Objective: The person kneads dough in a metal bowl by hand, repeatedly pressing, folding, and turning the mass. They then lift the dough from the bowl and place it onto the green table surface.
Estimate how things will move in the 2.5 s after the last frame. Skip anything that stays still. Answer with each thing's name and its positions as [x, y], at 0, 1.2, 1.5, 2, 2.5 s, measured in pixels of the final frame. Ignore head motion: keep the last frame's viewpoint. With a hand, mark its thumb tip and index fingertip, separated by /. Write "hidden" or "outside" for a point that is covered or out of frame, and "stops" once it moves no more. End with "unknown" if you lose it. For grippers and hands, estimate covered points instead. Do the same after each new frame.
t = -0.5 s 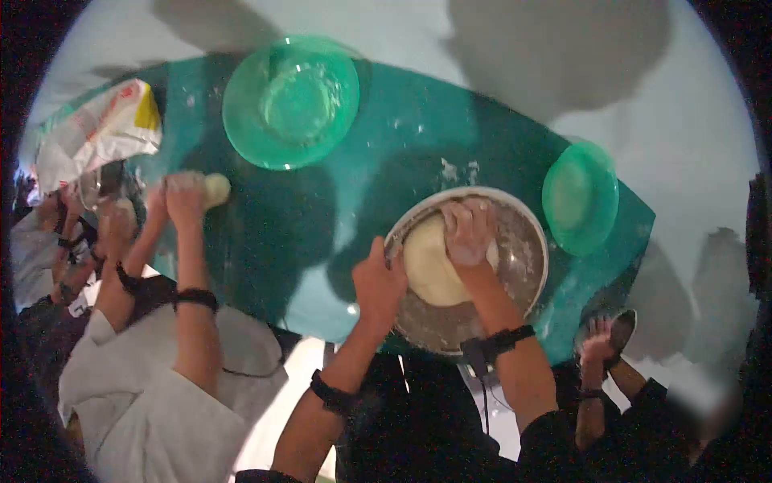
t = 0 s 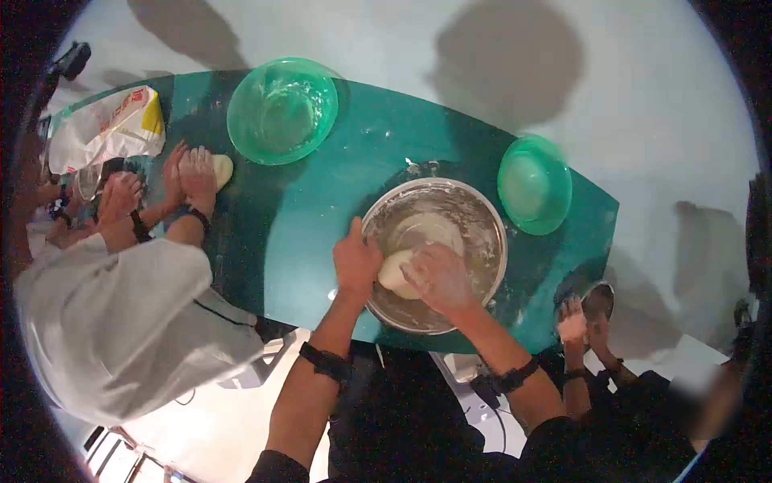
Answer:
large pale dough mass: [408, 273] [415, 264] [424, 295] [429, 261] [424, 258]
right hand: [407, 271]/[412, 258] [411, 251]/[414, 243] [395, 293]/[413, 276] [397, 286]/[396, 270] [406, 235]/[410, 227]

